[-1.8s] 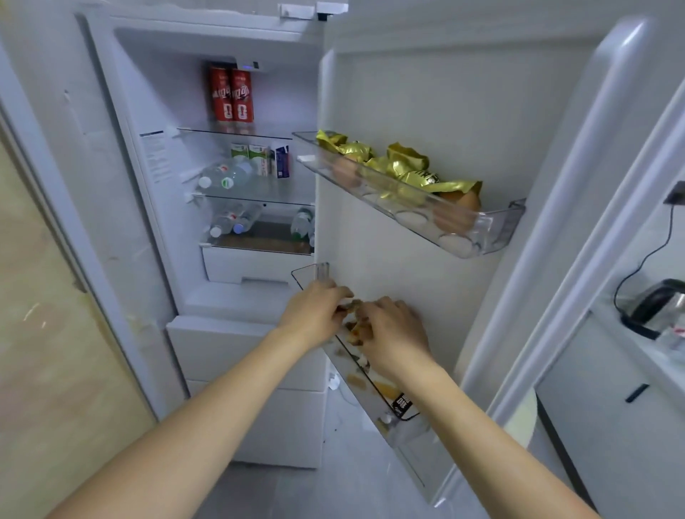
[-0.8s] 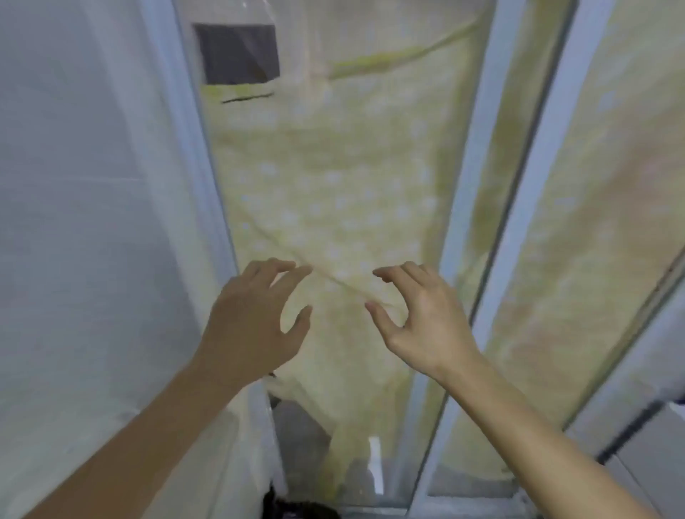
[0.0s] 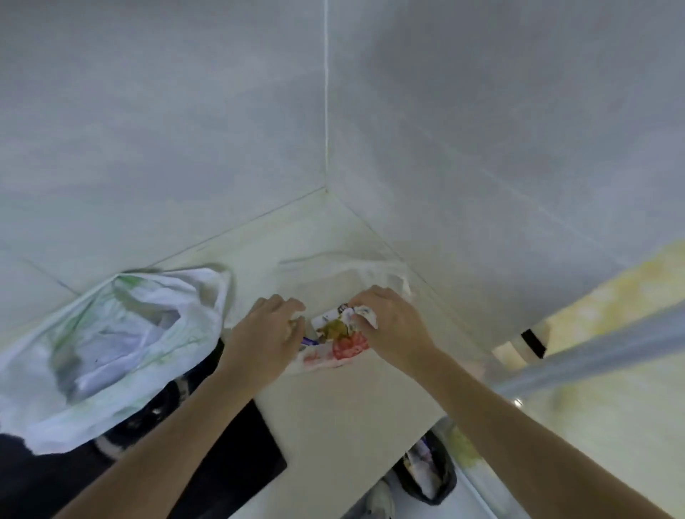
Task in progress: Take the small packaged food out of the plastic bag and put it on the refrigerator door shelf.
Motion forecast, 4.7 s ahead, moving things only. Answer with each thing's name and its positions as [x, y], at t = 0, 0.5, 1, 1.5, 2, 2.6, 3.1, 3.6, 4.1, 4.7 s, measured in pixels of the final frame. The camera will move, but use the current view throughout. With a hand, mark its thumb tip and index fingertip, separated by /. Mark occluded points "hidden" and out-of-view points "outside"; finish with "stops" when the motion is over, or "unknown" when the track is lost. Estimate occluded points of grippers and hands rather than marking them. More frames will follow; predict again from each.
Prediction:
orange and gold snack packet: hidden [297, 328] [303, 326] [306, 320] [346, 239] hidden hidden hidden hidden hidden
crinkled gold snack packet: [336, 329] [333, 334] [333, 326] [330, 326] [391, 250] hidden hidden hidden hidden hidden
left hand: [302, 322]/[305, 309] [315, 363]/[297, 318] [310, 358]/[303, 326] [303, 326]/[299, 330] [335, 238]/[333, 246] unknown
right hand: [356, 315]/[352, 309] [343, 346]/[326, 311] [349, 331]/[332, 317] [347, 325]/[337, 318] [391, 264]/[391, 244] unknown

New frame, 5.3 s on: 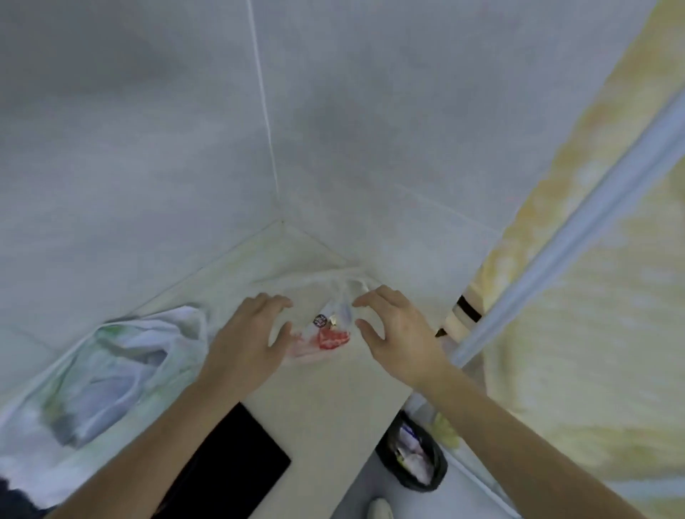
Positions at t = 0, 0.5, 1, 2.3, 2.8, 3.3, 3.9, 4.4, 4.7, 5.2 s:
white sachet with dark red label: [323, 320] [323, 320] [323, 320] [323, 320] [318, 313] [310, 300] [642, 279] hidden hidden hidden
bunch of blue and gold butter portions: hidden hidden hidden [333, 334] [338, 331] [338, 318] outside hidden hidden hidden
left hand: [287, 326]/[291, 307] [290, 350]/[284, 338] [303, 356]/[293, 347] [314, 349]/[305, 336] [310, 347]/[301, 338] [302, 317]/[301, 312] [555, 245]/[568, 255] unknown
right hand: [361, 321]/[356, 308] [337, 344]/[312, 327] [335, 337]/[318, 327] [340, 328]/[332, 322] [343, 333]/[335, 328] [336, 323]/[337, 318] [680, 321]/outside unknown

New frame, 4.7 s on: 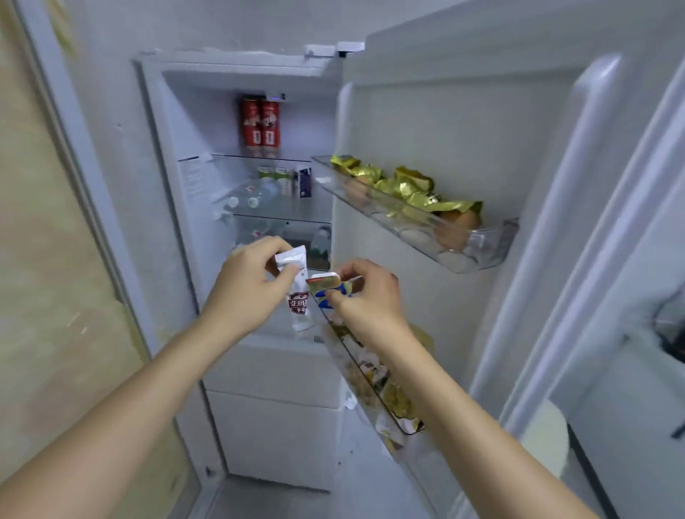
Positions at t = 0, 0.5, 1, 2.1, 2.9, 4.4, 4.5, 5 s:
white sachet with dark red label: [296, 288] [351, 300] hidden hidden hidden [352, 337] [352, 337] hidden
bunch of blue and gold butter portions: [327, 289] [363, 320] hidden hidden hidden [341, 332] stops
blue and gold butter portion: hidden hidden hidden hidden hidden [14, 393] [143, 340] [348, 301]
blue and gold butter portion: hidden hidden hidden hidden hidden [104, 382] [204, 340] [364, 316]
left hand: [293, 266]/[292, 269] [348, 290]/[346, 271] [222, 286]/[219, 259] unknown
right hand: [332, 293]/[331, 287] [365, 325]/[366, 318] [249, 282]/[255, 264] unknown

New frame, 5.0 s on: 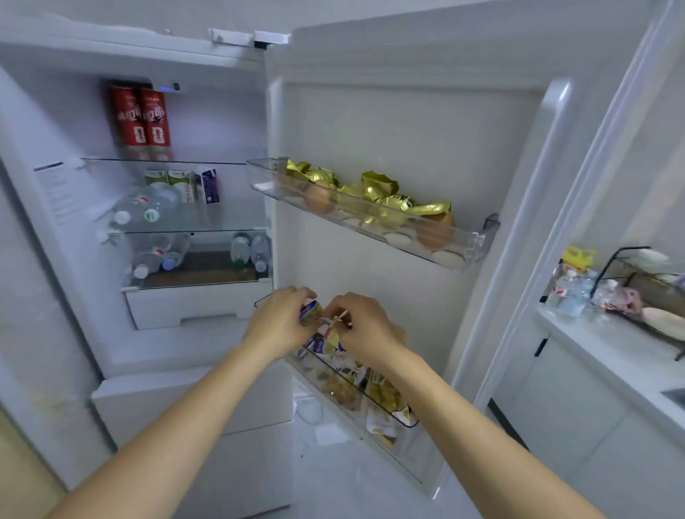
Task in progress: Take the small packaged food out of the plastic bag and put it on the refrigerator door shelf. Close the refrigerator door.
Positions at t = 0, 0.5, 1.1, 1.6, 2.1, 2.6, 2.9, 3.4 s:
white refrigerator door: [401, 268] [401, 268] [401, 268] [386, 282] [362, 228] [202, 233] [185, 206] [209, 191]
left hand: [320, 321]/[315, 297] [308, 323]/[306, 298] [497, 313]/[495, 281] [613, 224]/[600, 189] [549, 257]/[533, 207] [30, 231]/[16, 131] outside [18, 153]/outside
right hand: [344, 323]/[327, 320] [339, 336]/[335, 320] [518, 341]/[516, 333] [542, 251]/[614, 187] [486, 298]/[543, 230] [11, 316]/outside outside [36, 189]/outside

